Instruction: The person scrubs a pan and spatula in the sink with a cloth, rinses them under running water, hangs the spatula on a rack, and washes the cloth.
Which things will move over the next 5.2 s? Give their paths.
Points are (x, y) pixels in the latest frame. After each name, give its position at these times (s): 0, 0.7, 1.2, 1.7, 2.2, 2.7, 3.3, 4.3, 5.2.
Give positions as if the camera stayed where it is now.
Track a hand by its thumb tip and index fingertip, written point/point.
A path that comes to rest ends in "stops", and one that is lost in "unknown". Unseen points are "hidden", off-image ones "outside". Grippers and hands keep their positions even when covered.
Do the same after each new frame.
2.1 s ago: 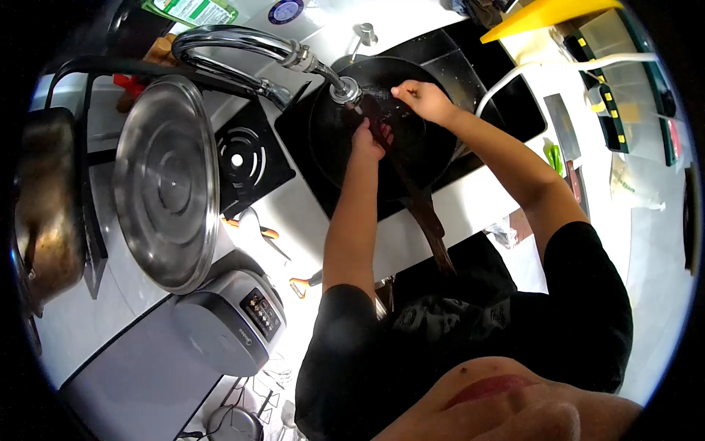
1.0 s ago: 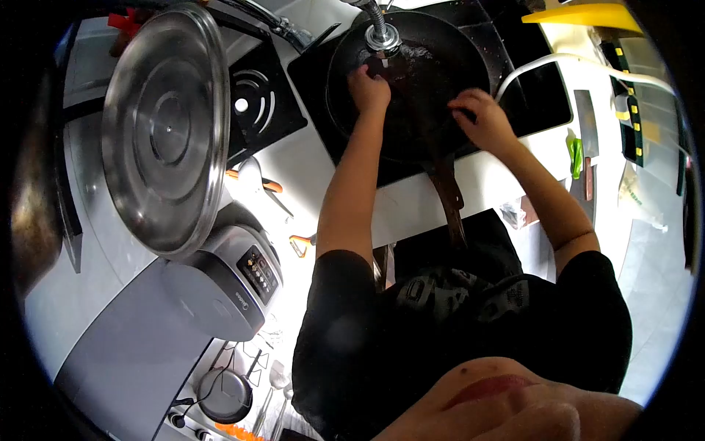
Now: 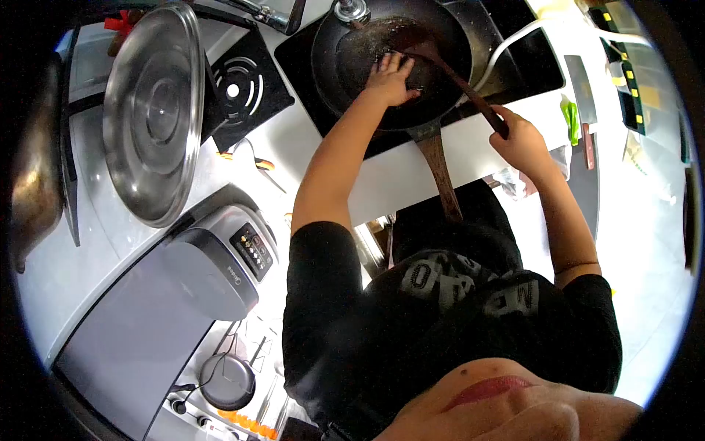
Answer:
black wok with wooden handle: (392, 64) (392, 64) (392, 64) (392, 64) (393, 60) (411, 85) (442, 83) (445, 69) (510, 70)
dark wooden spatula: (457, 80) (454, 83) (446, 67) (481, 83) (496, 85) (514, 94) (555, 88) (566, 100) (575, 92)
left hand: (417, 92)/(408, 59) (377, 72)/(371, 69) (392, 124)/(383, 121) (395, 104)/(382, 96) (450, 158)/(451, 172) (460, 197)/(455, 212) (465, 196)/(461, 206) (471, 198)/(465, 202) (533, 196)/(528, 192)
right hand: (496, 135)/(498, 109) (498, 136)/(492, 109) (490, 115)/(482, 86) (516, 131)/(509, 104) (532, 137)/(525, 110) (545, 151)/(538, 122) (573, 157)/(571, 130) (576, 155)/(572, 128) (584, 147)/(583, 122)

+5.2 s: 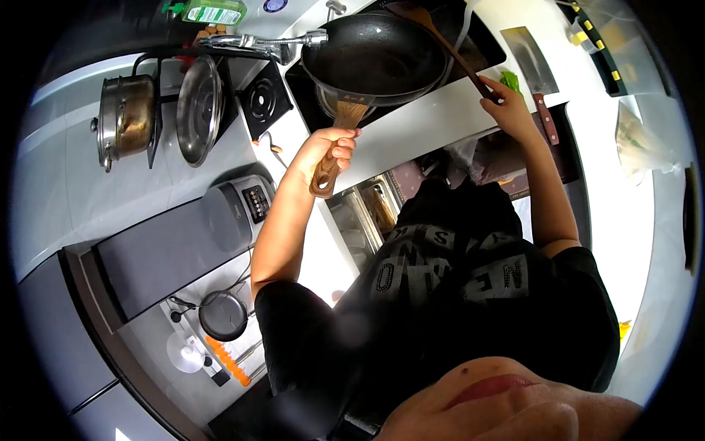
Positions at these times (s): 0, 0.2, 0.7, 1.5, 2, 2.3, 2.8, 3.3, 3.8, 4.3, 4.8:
black wok with wooden handle: (374, 57) (378, 46) (402, 41) (384, 34) (368, 32) (352, 42) (344, 105) (288, 179) (264, 195) (268, 176) (252, 158)
dark wooden spatula: (452, 51) (462, 45) (471, 48) (470, 65) (462, 63) (468, 58) (472, 71) (417, 75) (241, 133) outside (460, 74)
left hand: (353, 131)/(358, 132) (367, 115)/(366, 119) (395, 110)/(397, 112) (359, 136)/(347, 127) (370, 146)/(357, 138) (380, 152)/(374, 149) (366, 214)/(373, 205) (332, 264)/(337, 254) (315, 266)/(318, 255) (316, 240)/(319, 233) (295, 210)/(297, 207)
right hand: (484, 100)/(483, 78) (492, 98)/(492, 76) (499, 96)/(494, 77) (497, 105)/(493, 88) (495, 103)/(490, 86) (497, 99)/(492, 82) (511, 127)/(504, 101) (471, 149)/(467, 118) (332, 152)/(294, 135) (402, 90)/(395, 61) (465, 99)/(472, 96)

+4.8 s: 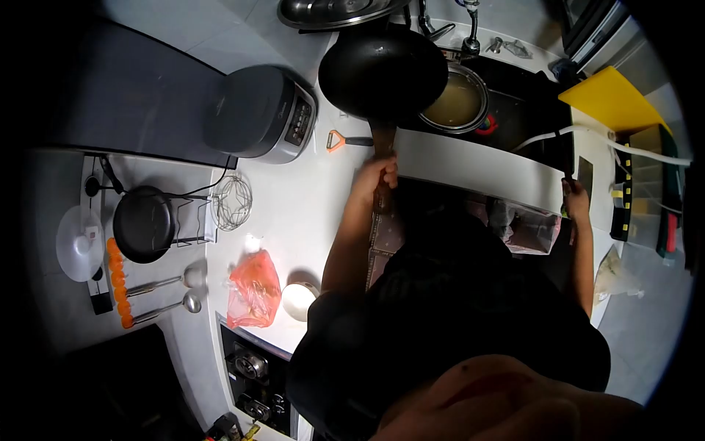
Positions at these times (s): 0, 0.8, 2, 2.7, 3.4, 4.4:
black wok with wooden handle: (382, 75) (365, 48) (361, 36) stops
dark wooden spatula: (571, 165) (528, 130) (542, 117) (253, 330) (175, 361) (162, 312)
left hand: (394, 157)/(395, 156) (392, 95)/(392, 94) (377, 167)/(377, 164) (311, 247)/(308, 237) (198, 372)/(185, 380) (254, 393)/(253, 389)
right hand: (564, 181)/(564, 182) (544, 171)/(542, 165) (564, 196)/(560, 190) (353, 209)/(335, 201) (152, 364)/(152, 353) (142, 311)/(143, 301)

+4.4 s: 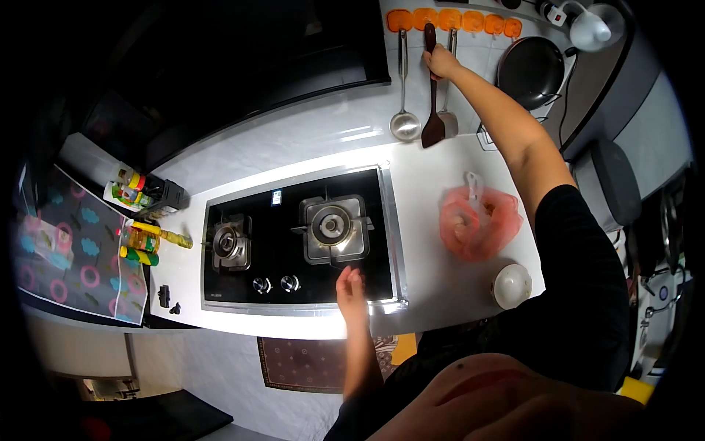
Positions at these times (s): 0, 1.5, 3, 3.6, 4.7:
blue towel: hidden hidden hidden (637, 371) (629, 407)
left hand: (355, 276)/(349, 268) (573, 292)/(571, 277) (637, 378)/(642, 368) (643, 367)/(643, 360) unknown
right hand: (422, 52)/(433, 56) (578, 375)/(577, 365) (587, 432)/(585, 432) (601, 421)/(600, 421) unknown

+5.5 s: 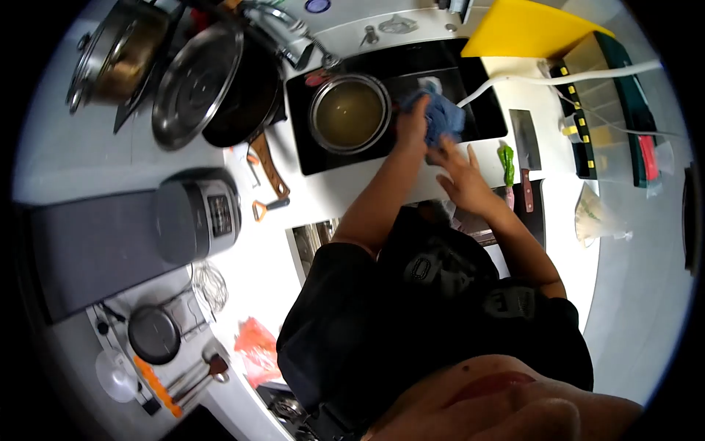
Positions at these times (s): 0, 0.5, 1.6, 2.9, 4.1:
blue towel: (437, 116) (448, 29) stops
left hand: (423, 96)/(428, 98) outside (403, 276)/(400, 269) (289, 376)/(289, 374) (247, 296)/(245, 290)
right hand: (444, 179)/(436, 149) (525, 205)/(525, 196) (481, 260)/(479, 256) (345, 261)/(343, 255) (329, 266)/(327, 263)

